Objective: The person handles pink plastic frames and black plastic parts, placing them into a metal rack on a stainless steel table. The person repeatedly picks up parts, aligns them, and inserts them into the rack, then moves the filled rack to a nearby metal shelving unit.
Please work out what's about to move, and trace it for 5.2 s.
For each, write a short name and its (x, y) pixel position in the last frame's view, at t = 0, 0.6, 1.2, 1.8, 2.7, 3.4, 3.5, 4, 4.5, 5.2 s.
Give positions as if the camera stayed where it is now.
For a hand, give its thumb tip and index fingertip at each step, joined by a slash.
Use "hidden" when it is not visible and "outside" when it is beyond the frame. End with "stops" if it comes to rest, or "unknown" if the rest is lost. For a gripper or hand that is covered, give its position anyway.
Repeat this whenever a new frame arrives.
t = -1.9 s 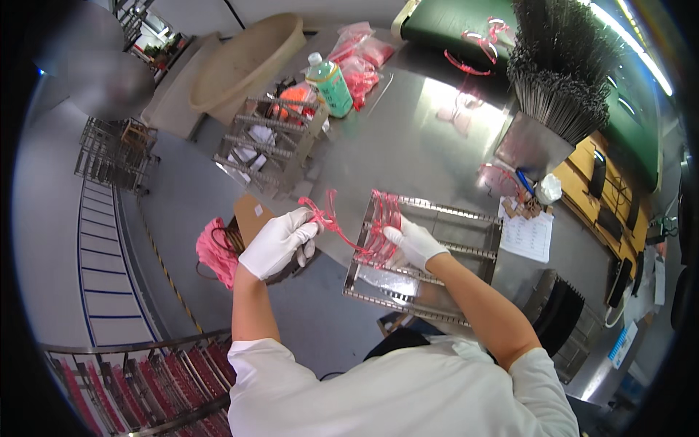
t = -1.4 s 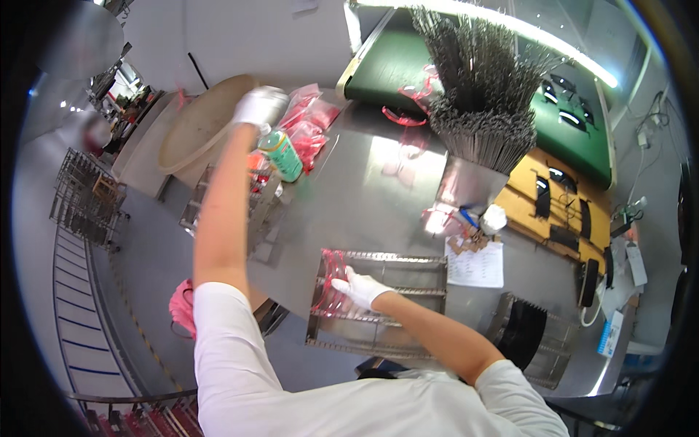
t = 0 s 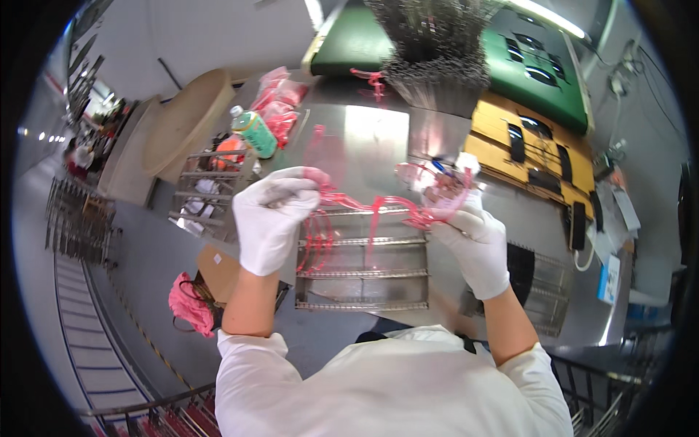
pink plastic runner frame: (374, 206) (372, 200) (386, 194) (378, 206) (398, 223) (368, 217) (368, 214) (377, 227) (384, 221) (252, 222)
pink transparent lens: (450, 199) (444, 212) (435, 227) (427, 206) hidden hidden hidden hidden (433, 222) (383, 229)
left hand: (312, 194)/(315, 188) (309, 177)/(319, 166) (330, 179)/(337, 165) (324, 189)/(332, 175) (387, 203)/(393, 195) (369, 216)/(366, 202) (366, 214)/(362, 202) (372, 214)/(378, 210) (353, 252)/(352, 254) (281, 232)/(295, 246)
right hand: (433, 230)/(431, 215) (441, 220)/(438, 221) (454, 197)/(443, 200) (428, 215)/(427, 216) (418, 238)/(419, 227) (415, 238)/(417, 235) (417, 237)/(419, 236) (417, 247)/(426, 243) (430, 235)/(434, 228) (368, 232)/(360, 222)

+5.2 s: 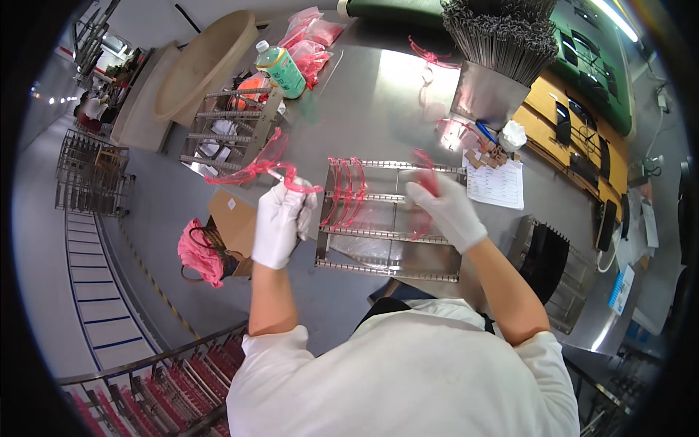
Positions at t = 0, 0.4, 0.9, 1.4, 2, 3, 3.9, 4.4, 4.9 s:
pink plastic runner frame: (271, 172) (279, 193) (169, 27) hidden hidden hidden hidden hidden hidden
pink transparent lens: (425, 191) (367, 195) (361, 198) (368, 199) stops
pink plastic runner frame: (431, 57) (431, 57) (431, 57) (429, 60) (422, 164) (549, 131) (529, 137) (528, 147) (516, 150)
pink transparent lens: hidden hidden hidden hidden (498, 189) (538, 202) (525, 197) (520, 206) (526, 198)
left hand: (307, 186)/(321, 202) (275, 216)/(277, 212) (168, 38)/(173, 43) (411, 59)/(413, 60) (363, 161)/(376, 135) (351, 128)/(369, 112) (380, 162)/(399, 141) (386, 167)/(408, 148) (407, 135)/(415, 121)
right hand: (406, 191)/(397, 179) (360, 186)/(366, 180) (349, 190)/(360, 196) (429, 199)/(428, 190) (475, 214)/(470, 162) (568, 178)/(549, 167) (551, 175)/(531, 163) (552, 178)/(528, 170) (543, 186)/(520, 177)

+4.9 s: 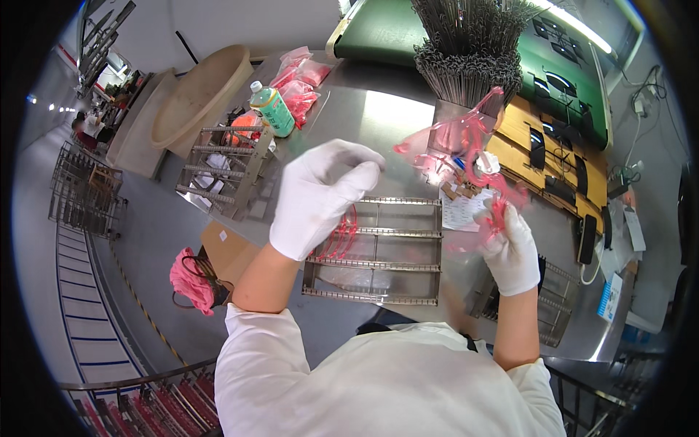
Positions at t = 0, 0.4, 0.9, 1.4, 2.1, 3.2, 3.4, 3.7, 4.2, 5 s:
pink plastic runner frame: (481, 178) (387, 200) (289, 183) (291, 240) hidden hidden hidden hidden hidden hidden
pink transparent lens: (491, 221) (451, 213) (401, 230) (356, 229) (382, 234) stops
black ring-and-cross plastic runner: hidden hidden hidden hidden hidden (553, 117) (553, 115) (590, 123) (586, 232) (580, 226)
black visor lens: hidden hidden hidden hidden hidden (579, 136) (580, 135) (608, 158) (612, 244) (590, 285)
black visor lens: hidden hidden hidden hidden hidden (563, 96) (564, 95) (607, 101) (590, 199) (611, 191)
black visor lens: hidden hidden hidden hidden hidden (529, 101) (531, 95) (571, 86) (551, 215) (581, 154)
black visor lens: hidden hidden hidden hidden hidden hidden hidden hidden (556, 288) (542, 291)
left hand: (376, 172)/(385, 159) (396, 214)/(399, 213) (292, 195)/(303, 218) (278, 248)/(280, 251) (408, 218)/(409, 196) (454, 241)/(452, 236) (456, 239)/(454, 234) (464, 237)/(461, 232) (468, 266)/(479, 248) (581, 259)/(584, 179)
right hand: (506, 208)/(485, 202) (473, 215)/(478, 184) (391, 223)/(385, 214) (348, 222)/(353, 225) (492, 204)/(492, 197) (543, 141)/(540, 134) (541, 134)/(542, 127) (560, 162)/(573, 139) (563, 297)/(575, 270) (573, 289)/(593, 262)

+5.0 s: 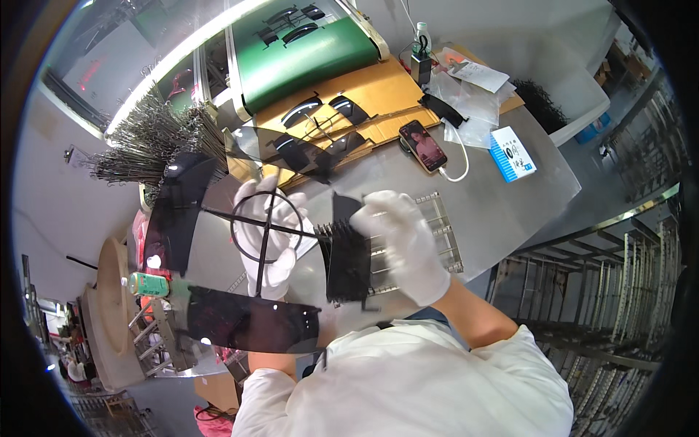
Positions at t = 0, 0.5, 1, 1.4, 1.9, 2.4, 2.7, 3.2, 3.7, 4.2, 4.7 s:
black ring-and-cross plastic runner: (268, 226) (265, 236) (244, 255) (242, 252) (245, 252) (274, 258) (249, 271) (251, 266) (298, 288) (270, 294) (284, 285)
black visor lens: (348, 249) (370, 225) (378, 243) (380, 244) (378, 242) (371, 248) (366, 252) stops
black visor lens: (284, 151) (277, 171) (247, 175) (249, 175) (251, 178) (319, 194) (366, 210) (381, 240) (378, 243) stops
black visor lens: (177, 213) (178, 202) (156, 227) (156, 221) (154, 219) (196, 192) (193, 189) (200, 192) (317, 196) (397, 229) (386, 245)
black visor lens: (253, 320) (233, 323) (225, 348) (221, 344) (221, 345) (211, 326) (179, 304) (184, 310) (216, 241) (206, 240) (215, 239)
left hand: (292, 250)/(248, 181) (246, 230)/(254, 200) (224, 237)/(218, 209) (249, 269)/(220, 203) (212, 249)/(237, 210) (256, 225)/(273, 199) (247, 307)/(252, 225) (247, 291)/(251, 212) (243, 271)/(322, 253) (216, 276)/(295, 272) (242, 258)/(315, 266)
right hand: (382, 242)/(356, 212) (381, 246)/(368, 207) (371, 252)/(374, 243) (373, 252)/(384, 234) (368, 254)/(385, 229) (328, 247)/(354, 165) (364, 233)/(359, 223) (370, 245)/(386, 235) (335, 247)/(351, 173) (397, 227)/(390, 235) (370, 248)/(395, 218)

